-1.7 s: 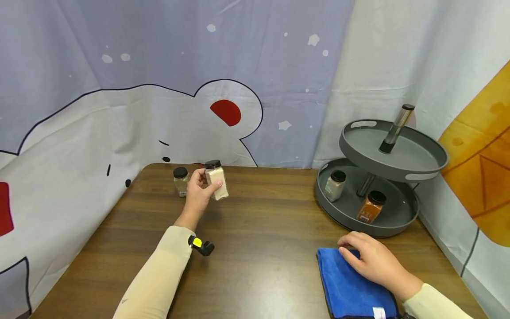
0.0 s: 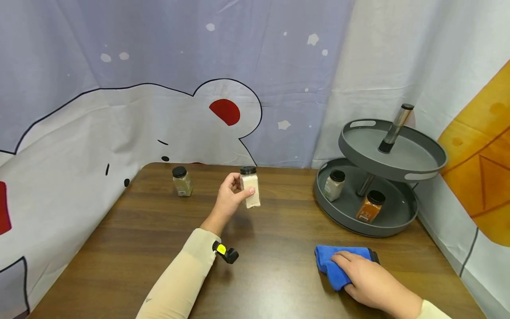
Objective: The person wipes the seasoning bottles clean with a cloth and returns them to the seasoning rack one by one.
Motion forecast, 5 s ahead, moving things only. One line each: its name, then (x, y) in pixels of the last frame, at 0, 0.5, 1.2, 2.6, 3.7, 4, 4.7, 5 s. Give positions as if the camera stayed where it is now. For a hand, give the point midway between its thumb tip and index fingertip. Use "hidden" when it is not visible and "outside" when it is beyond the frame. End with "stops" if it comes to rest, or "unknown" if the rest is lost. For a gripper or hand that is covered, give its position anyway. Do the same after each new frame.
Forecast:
cream powder spice jar with black lid: (250, 187) (252, 186) (259, 188) (251, 180) (268, 190) (265, 189) (250, 178) (254, 181)
blue cloth with black trim: (339, 264) (325, 230) (288, 193) (274, 198) (287, 190) (284, 188) (271, 198) (273, 199)
left hand: (249, 184) (250, 184) (257, 185) (251, 179) (267, 187) (268, 188) (252, 176) (252, 179)
right hand: (336, 269) (323, 222) (291, 180) (274, 194) (287, 180) (284, 179) (273, 190) (275, 190)

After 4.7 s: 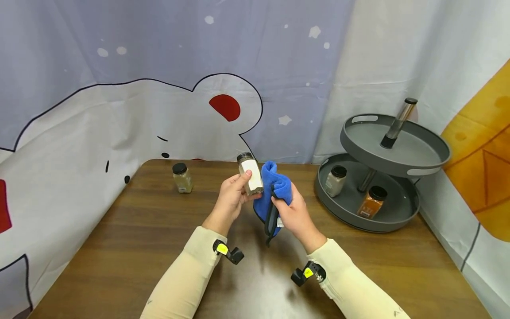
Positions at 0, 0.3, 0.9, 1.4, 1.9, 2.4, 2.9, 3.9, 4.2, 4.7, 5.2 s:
cream powder spice jar with black lid: (251, 175) (255, 178) (267, 189) (263, 187) (262, 181) (258, 180) (269, 189) (265, 185) (264, 180) (256, 173) (266, 178)
blue cloth with black trim: (273, 195) (274, 196) (285, 189) (283, 187) (279, 192) (275, 198) (286, 191) (286, 187) (281, 194) (279, 196) (287, 195)
left hand: (253, 173) (253, 176) (266, 186) (269, 188) (265, 181) (260, 180) (270, 189) (270, 187) (266, 182) (261, 175) (269, 180)
right hand: (274, 187) (276, 187) (285, 177) (283, 179) (281, 185) (277, 193) (285, 181) (286, 180) (283, 185) (282, 190) (290, 184)

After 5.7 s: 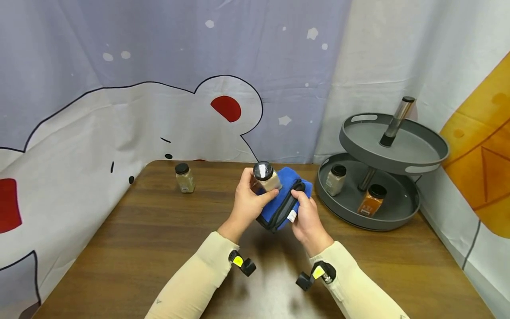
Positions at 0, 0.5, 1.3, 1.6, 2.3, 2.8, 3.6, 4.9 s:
cream powder spice jar with black lid: (268, 177) (267, 185) (269, 224) (268, 227) (272, 201) (255, 196) (264, 199) (269, 196)
blue cloth with black trim: (284, 198) (290, 182) (275, 202) (271, 201) (287, 192) (298, 220) (316, 257) (316, 257)
left hand: (270, 181) (267, 189) (275, 216) (273, 217) (267, 204) (257, 200) (264, 203) (271, 202)
right hand: (288, 188) (289, 179) (270, 204) (271, 200) (289, 180) (300, 218) (282, 214) (268, 190)

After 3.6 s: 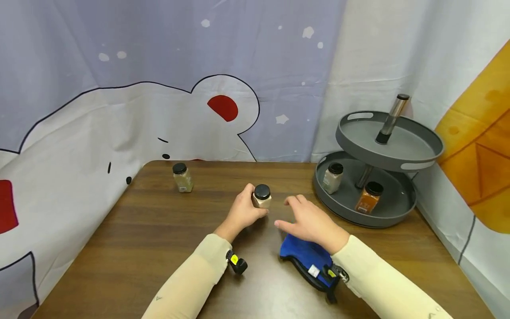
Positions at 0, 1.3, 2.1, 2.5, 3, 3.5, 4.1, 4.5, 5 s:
cream powder spice jar with black lid: (261, 198) (268, 196) (325, 188) (372, 194) (401, 198) (400, 188) stops
left hand: (262, 202) (268, 200) (265, 199) (248, 193) (236, 191) (233, 191) stops
right hand: (279, 213) (265, 189) (330, 173) (381, 177) (412, 182) (405, 176) (403, 175) stops

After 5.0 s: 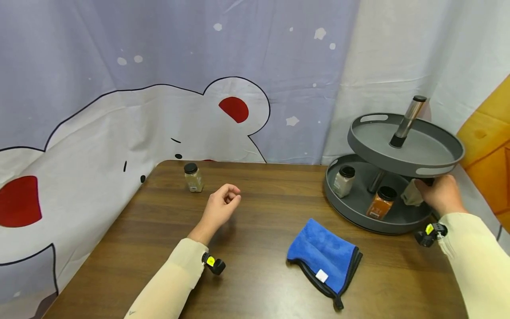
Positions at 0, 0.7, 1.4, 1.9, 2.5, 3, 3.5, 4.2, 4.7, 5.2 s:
left hand: (240, 194) (240, 192) (240, 193) (241, 193) (240, 192) (236, 191) (231, 190) (222, 187) (183, 171) (184, 174)
right hand: (418, 177) (406, 183) (343, 204) (345, 205) (363, 216) (387, 224) (410, 223) (407, 215) (350, 225) (331, 245)

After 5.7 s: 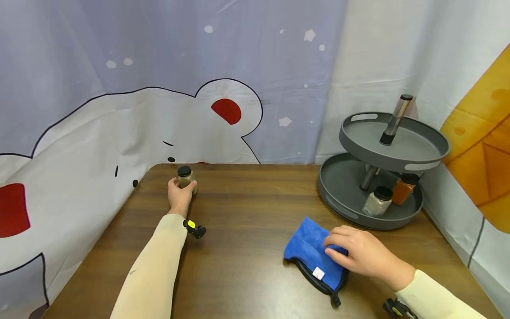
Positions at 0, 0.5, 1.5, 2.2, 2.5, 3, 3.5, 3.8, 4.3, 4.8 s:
greenish seasoning jar with black lid: (186, 179) (188, 179) (235, 182) (264, 220) (267, 227) (267, 229) (269, 228) (270, 228) stops
blue cloth with black trim: (316, 256) (316, 256) (316, 256) (316, 256) (316, 256) (306, 248) (296, 223) (285, 226) stops
left hand: (186, 179) (191, 181) (238, 186) (265, 222) (267, 230) stops
right hand: (323, 248) (323, 250) (313, 246) (304, 244) (301, 247) (300, 246) (296, 211) (284, 215) (285, 223) (288, 218)

